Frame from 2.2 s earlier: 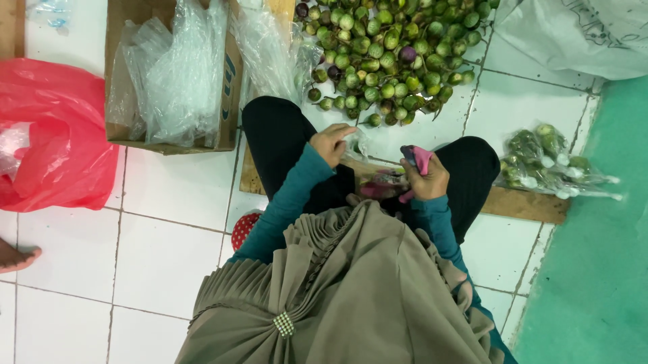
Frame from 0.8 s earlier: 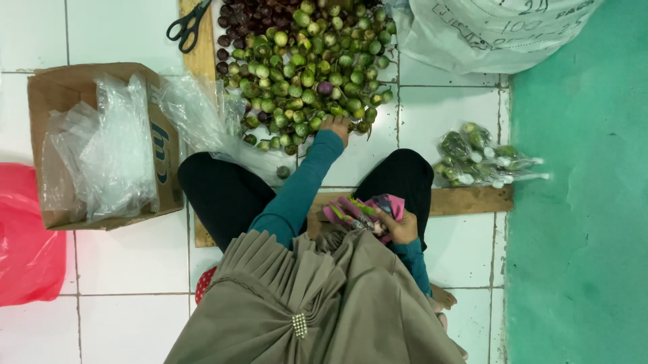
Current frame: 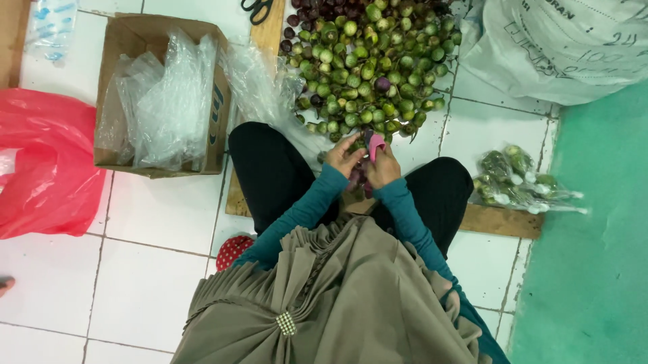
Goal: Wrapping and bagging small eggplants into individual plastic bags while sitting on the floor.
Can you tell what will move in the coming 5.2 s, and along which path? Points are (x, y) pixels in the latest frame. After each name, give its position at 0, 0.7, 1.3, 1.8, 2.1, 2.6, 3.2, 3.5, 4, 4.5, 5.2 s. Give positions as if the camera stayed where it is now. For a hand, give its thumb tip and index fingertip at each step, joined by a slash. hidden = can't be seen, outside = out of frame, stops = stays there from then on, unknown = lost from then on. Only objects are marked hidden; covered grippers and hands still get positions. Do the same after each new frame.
pink patterned cloth: (369, 160) (361, 157) (367, 154) (372, 153) (367, 156) (364, 158) (368, 158) (362, 160) (357, 165) (352, 160) (371, 161)
left hand: (364, 148)/(357, 133) (354, 138)/(352, 123) (361, 148)/(359, 133) (365, 152)/(360, 137) (364, 147)/(363, 131) (354, 141)/(351, 129) (363, 149)/(360, 138) (348, 135)/(351, 139) (351, 130)/(355, 149) (345, 134)/(348, 141) (367, 151)/(363, 139)
right hand: (369, 160)/(373, 150) (357, 168)/(362, 159) (363, 159)/(369, 148) (372, 157)/(376, 153) (364, 164)/(370, 149) (357, 168)/(364, 162) (367, 162)/(374, 156) (360, 172)/(363, 170) (355, 170)/(358, 168) (352, 166)/(356, 161) (374, 157)/(375, 152)

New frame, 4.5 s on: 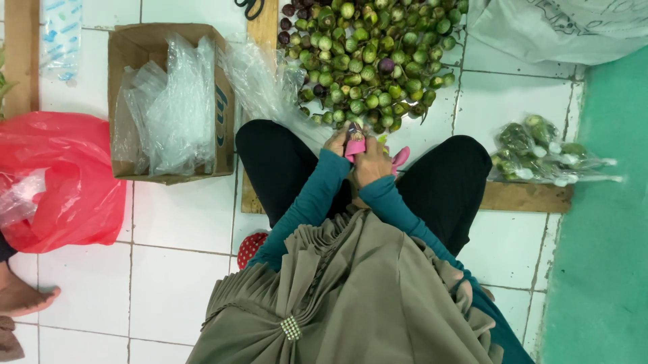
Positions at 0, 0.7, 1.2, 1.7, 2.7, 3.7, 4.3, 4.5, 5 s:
pink patterned cloth: (356, 149) (377, 146) (381, 151) (387, 150) (370, 143) (363, 152) (346, 155) (362, 156) (358, 156)
small green eggplant: hidden (368, 135) (363, 139) (359, 147) (360, 150) hidden hidden (331, 136) hidden
left hand: (348, 122)/(352, 129) (372, 138)/(367, 125) (373, 142)/(367, 124) (367, 149)/(357, 123) (365, 153)/(364, 122) (370, 142)/(352, 124) (340, 130)/(332, 118) (338, 138)/(330, 128) (337, 131)/(339, 133)
right hand: (357, 154)/(361, 149) (380, 142)/(381, 137) (386, 148)/(382, 143) (392, 148)/(393, 150) (371, 153)/(371, 151) (365, 161)/(363, 160) (346, 160)/(347, 161) (368, 148)/(368, 151) (358, 157)/(355, 159)

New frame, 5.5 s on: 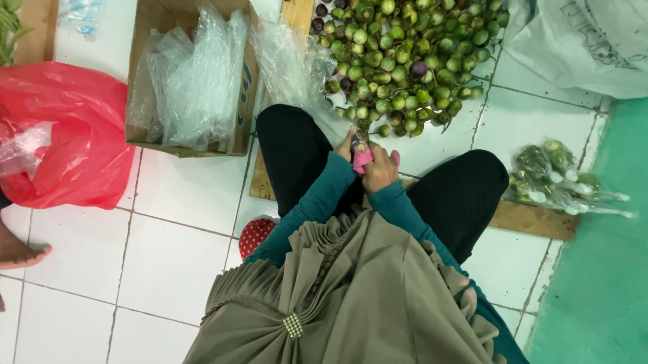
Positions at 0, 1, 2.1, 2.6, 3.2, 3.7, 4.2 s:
pink patterned cloth: (362, 159) (372, 166) (382, 146) (420, 186) (432, 206) (439, 183) (425, 138)
clear plastic bag: (328, 119) (318, 118) (367, 135) (343, 98) (345, 92) stops
small green eggplant: hidden hidden hidden hidden hidden (398, 129) (410, 117)
left hand: (352, 127)/(354, 142) (296, 94)/(290, 95) (355, 128)/(355, 125) (332, 97)/(332, 89) (380, 141)/(383, 123) (402, 137)/(395, 120) (416, 128)/(415, 98)
right hand: (363, 157)/(363, 158) (370, 153)/(375, 149) (378, 138)/(387, 138) (427, 168)/(436, 159) (437, 198)/(447, 189) (448, 178)/(448, 177) (420, 144)/(424, 112)

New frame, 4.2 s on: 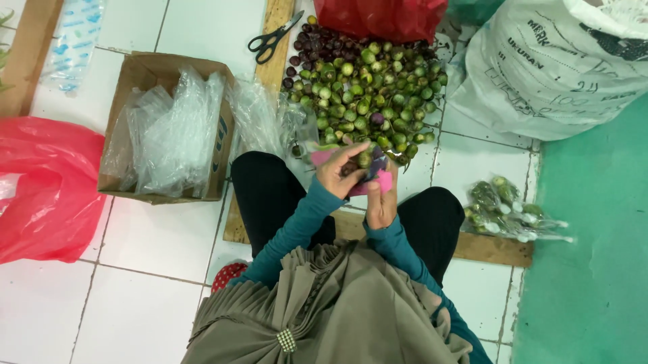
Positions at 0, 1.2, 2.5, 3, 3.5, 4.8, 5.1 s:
pink patterned cloth: (377, 176) (388, 175) (381, 191) (381, 190) (380, 186) (370, 191) (376, 178)
small green eggplant: (363, 159) (373, 171) (374, 173) (369, 174) (367, 168) (359, 165) (360, 168)
left hand: (370, 168)/(366, 143) (375, 180)/(375, 160) (378, 181)/(374, 162) (368, 176)/(369, 171) (365, 169)/(368, 167) (357, 163)/(357, 155) (363, 170)/(360, 157)
right hand: (372, 181)/(375, 154) (379, 172)/(380, 159) (388, 174)/(381, 170) (381, 171)/(378, 163) (371, 180)/(374, 169) (360, 185)/(367, 171) (368, 174)/(368, 165)

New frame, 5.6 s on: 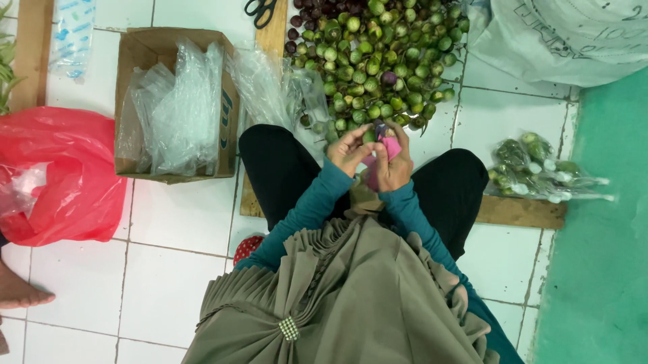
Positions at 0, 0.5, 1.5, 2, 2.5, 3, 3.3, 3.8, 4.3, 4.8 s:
pink patterned cloth: (388, 150) (379, 154) (372, 153) (365, 166) (377, 152) (371, 162) (369, 164) (374, 169) (369, 155) (368, 157)
small green eggplant: (370, 136) (361, 135) (357, 140) (357, 131) (359, 142) (356, 138) (362, 144) (357, 139) (352, 146) (352, 149)
left hand: (374, 142)/(367, 124) (367, 143)/(358, 121) (362, 149)/(353, 121) (355, 130)/(348, 113) (363, 141)/(361, 131) (353, 133)/(356, 125) (357, 139)/(361, 129) (352, 134)/(352, 131) (353, 138)/(351, 138) (354, 136)/(350, 140)
right hand: (376, 144)/(377, 132) (372, 146)/(373, 141) (361, 148)/(369, 144) (359, 158)/(360, 159) (369, 145)/(371, 143) (361, 155)/(368, 149) (375, 144)/(374, 144) (379, 150)/(374, 150) (360, 151)/(365, 147) (356, 158)/(363, 155)

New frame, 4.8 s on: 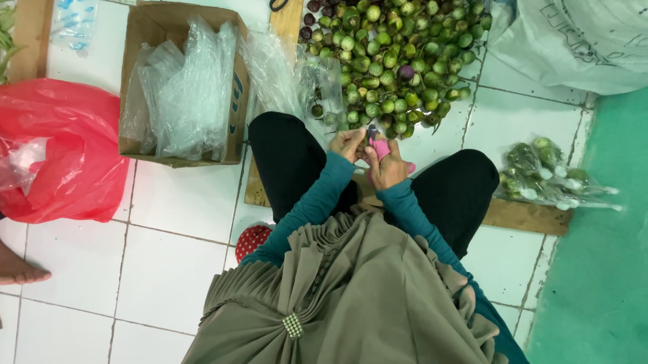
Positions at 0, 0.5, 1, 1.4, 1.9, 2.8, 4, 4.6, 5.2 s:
pink patterned cloth: (380, 151) (383, 172) (400, 181) (402, 180) (373, 137) (383, 168) (387, 183) stops
clear plastic bag: (323, 98) (323, 98) (333, 103) (349, 121) (353, 149) (339, 129) (414, 144) (409, 145) (396, 125)
small green eggplant: (362, 142) (375, 149) (393, 160) (397, 161) (357, 142) hidden hidden hidden hidden
left hand: (366, 128)/(361, 132) (379, 147)/(375, 139) (331, 75)/(323, 56) (360, 136)/(359, 133) (354, 156)/(357, 156) (341, 141)/(345, 140) (377, 184)/(375, 149) (376, 177)/(370, 155) (379, 173)/(373, 158)
right hand: (367, 151)/(374, 149) (385, 143)/(390, 149) (404, 156)/(406, 157) (408, 155)/(413, 157) (357, 136)/(370, 137) (372, 173)/(377, 163) (438, 137)/(434, 147) (434, 138)/(426, 139) (393, 153)/(409, 127)

